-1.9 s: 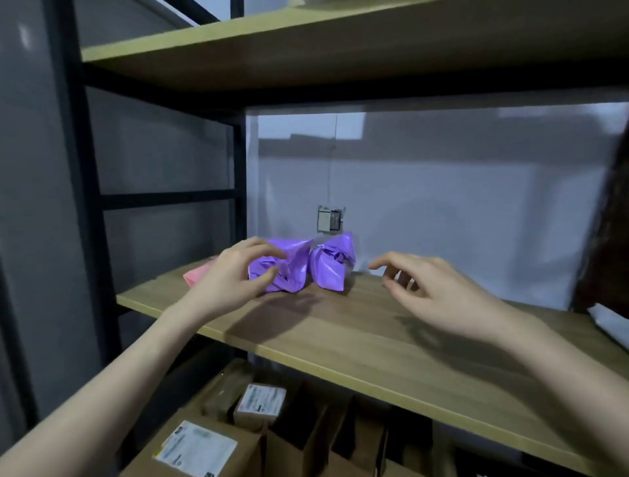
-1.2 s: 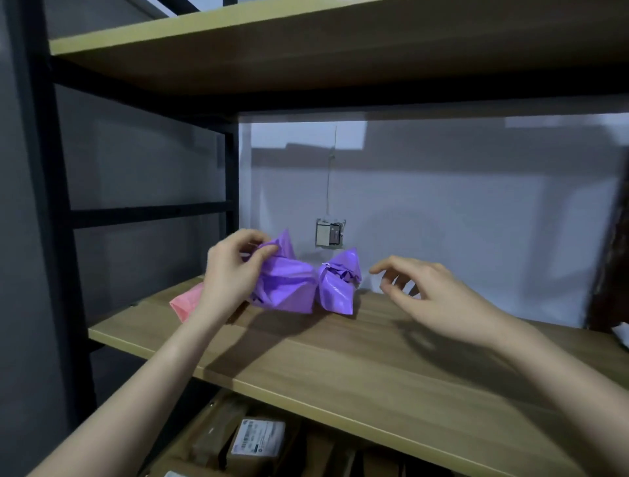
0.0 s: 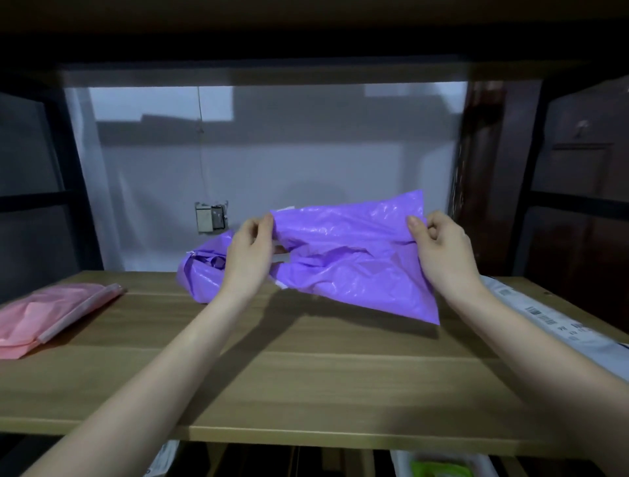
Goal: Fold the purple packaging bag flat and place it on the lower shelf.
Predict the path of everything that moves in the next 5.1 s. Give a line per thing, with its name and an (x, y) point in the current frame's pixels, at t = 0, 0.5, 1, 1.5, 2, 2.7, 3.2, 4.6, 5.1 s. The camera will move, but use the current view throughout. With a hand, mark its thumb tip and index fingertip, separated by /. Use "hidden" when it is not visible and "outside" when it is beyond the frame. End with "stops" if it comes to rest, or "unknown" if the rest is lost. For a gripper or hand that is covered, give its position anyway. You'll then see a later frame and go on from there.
purple packaging bag: (356, 254) (345, 259) (347, 268) (362, 347) (357, 350) (355, 354) (356, 354) (351, 359) (357, 367)
left hand: (271, 211)/(280, 229) (282, 235)/(287, 234) (274, 253)/(280, 251) (317, 272)/(330, 266) (347, 322)/(348, 300) (348, 330)/(345, 303) (348, 335)/(349, 311) (335, 340)/(342, 326) (368, 373)/(344, 315)
right hand: (411, 214)/(418, 237) (398, 230)/(408, 233) (434, 289)/(440, 288) (385, 304)/(373, 293) (356, 321)/(349, 296) (356, 328)/(349, 300) (356, 334)/(352, 305) (350, 344)/(349, 308) (364, 355)/(358, 305)

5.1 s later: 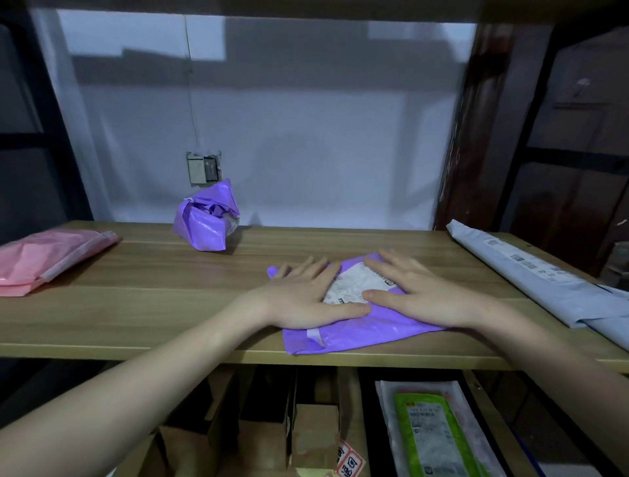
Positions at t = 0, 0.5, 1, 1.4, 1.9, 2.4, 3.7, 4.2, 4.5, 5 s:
purple packaging bag: (356, 303) (375, 319) (482, 422) outside (461, 448) (430, 428) (415, 434) (411, 410) stops
left hand: (366, 308)/(342, 261) (382, 300)/(359, 275) (486, 361)/(469, 364) outside (436, 469)/(399, 422) (410, 433)/(393, 400) (427, 434)/(414, 402) (428, 437)/(419, 396) (430, 438)/(421, 384) outside/(480, 389)
right hand: (361, 293)/(357, 251) (409, 292)/(412, 265) (566, 432)/(546, 328) outside/(588, 471) (514, 454)/(515, 414) (473, 436)/(470, 401) (434, 436)/(438, 402) (448, 426)/(445, 389) (472, 421)/(459, 373) (554, 438)/(523, 428)

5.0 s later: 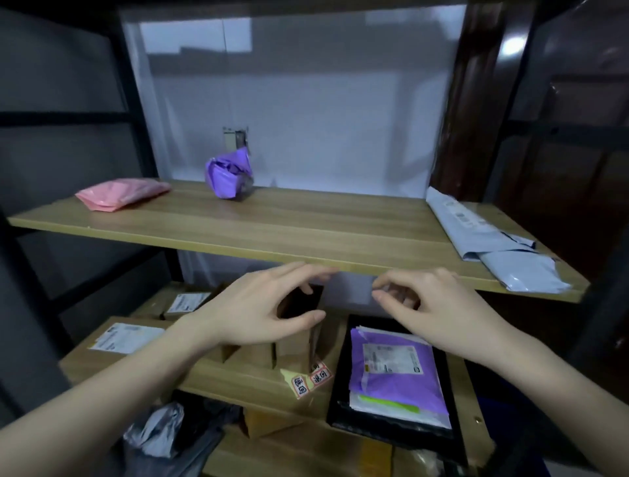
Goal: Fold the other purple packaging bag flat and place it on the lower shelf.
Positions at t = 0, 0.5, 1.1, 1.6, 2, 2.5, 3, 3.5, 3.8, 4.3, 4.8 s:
purple packaging bag: (229, 174) (229, 174) (237, 176) (290, 190) (338, 193) (350, 187) (345, 185) (351, 184) (350, 213) (354, 237) (347, 238)
left hand: (324, 314)/(340, 266) (239, 192)/(241, 162) (237, 167)/(237, 161) (275, 161)/(277, 160) (312, 154)/(315, 160) (322, 168)/(319, 174) (319, 144)/(317, 152) (306, 145)/(306, 149) (309, 173)/(312, 173) (316, 206)/(319, 202) (344, 207)/(353, 211)
right hand: (371, 292)/(369, 296) (319, 190)/(314, 186) (299, 165)/(296, 170) (310, 154)/(314, 154) (352, 152)/(360, 169) (374, 156)/(381, 174) (365, 171)/(372, 186) (386, 147)/(396, 173) (380, 180)/(387, 201) (388, 202)/(394, 202) (342, 211)/(341, 218)

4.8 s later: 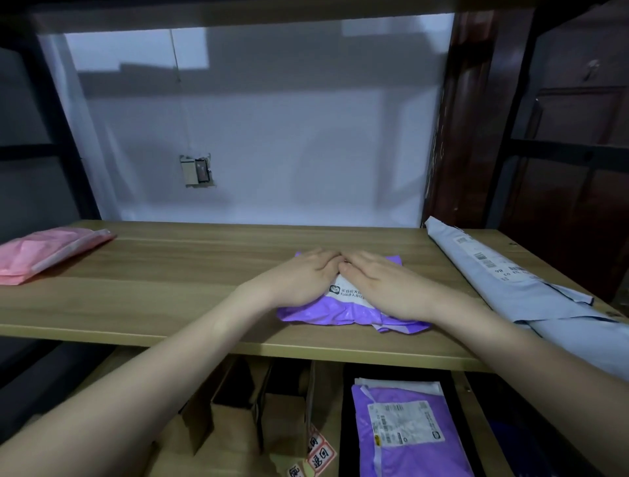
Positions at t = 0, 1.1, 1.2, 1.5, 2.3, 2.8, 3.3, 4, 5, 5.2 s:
purple packaging bag: (346, 293) (339, 296) (336, 293) (340, 293) (376, 459) (395, 428) (405, 425) (400, 434) stops
left hand: (340, 256)/(349, 257) (338, 257)/(328, 236) (332, 255)/(310, 237) (333, 270)/(308, 236) (358, 432)/(356, 413) (358, 413)/(362, 407) (394, 418)/(379, 387) (402, 423)/(393, 396) stops
right hand: (339, 264)/(335, 267) (343, 289)/(339, 256) (342, 285)/(341, 255) (351, 290)/(352, 263) (424, 472)/outside (446, 474)/(447, 433) (439, 435)/(438, 419) (407, 431)/(405, 403) stops

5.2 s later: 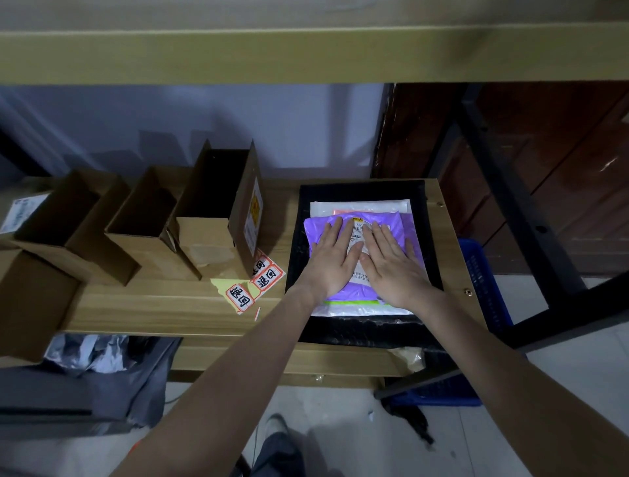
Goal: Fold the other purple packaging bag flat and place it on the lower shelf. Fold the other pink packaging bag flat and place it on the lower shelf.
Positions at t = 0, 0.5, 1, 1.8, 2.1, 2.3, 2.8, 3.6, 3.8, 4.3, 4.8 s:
left hand: (358, 243)/(350, 220) (356, 235)/(350, 203) (294, 291)/(307, 217) unknown
right hand: (363, 253)/(366, 226) (372, 241)/(367, 208) (343, 243)/(330, 242) unknown

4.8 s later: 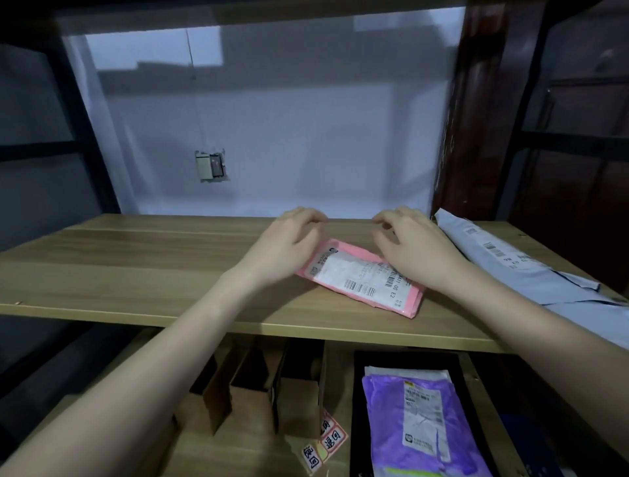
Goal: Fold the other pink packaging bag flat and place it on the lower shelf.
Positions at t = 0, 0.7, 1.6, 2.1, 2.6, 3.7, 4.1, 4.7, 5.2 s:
pink packaging bag: (362, 276) (364, 281) (358, 278) (354, 276) (381, 303) (449, 449) (438, 405) (431, 408) (429, 410)
left hand: (320, 224)/(327, 223) (359, 256)/(357, 241) (359, 260)/(355, 244) (335, 250)/(320, 232) (350, 266)/(332, 230) (438, 443)/(434, 424) (399, 383)/(387, 367) (409, 406)/(396, 383) (403, 410)/(394, 385)
right hand: (374, 225)/(371, 218) (360, 270)/(356, 244) (361, 271)/(356, 245) (358, 272)/(355, 243) (375, 313)/(376, 236) (459, 412)/(465, 400) (448, 410)/(455, 376) (415, 407)/(417, 378) (412, 413)/(418, 384)

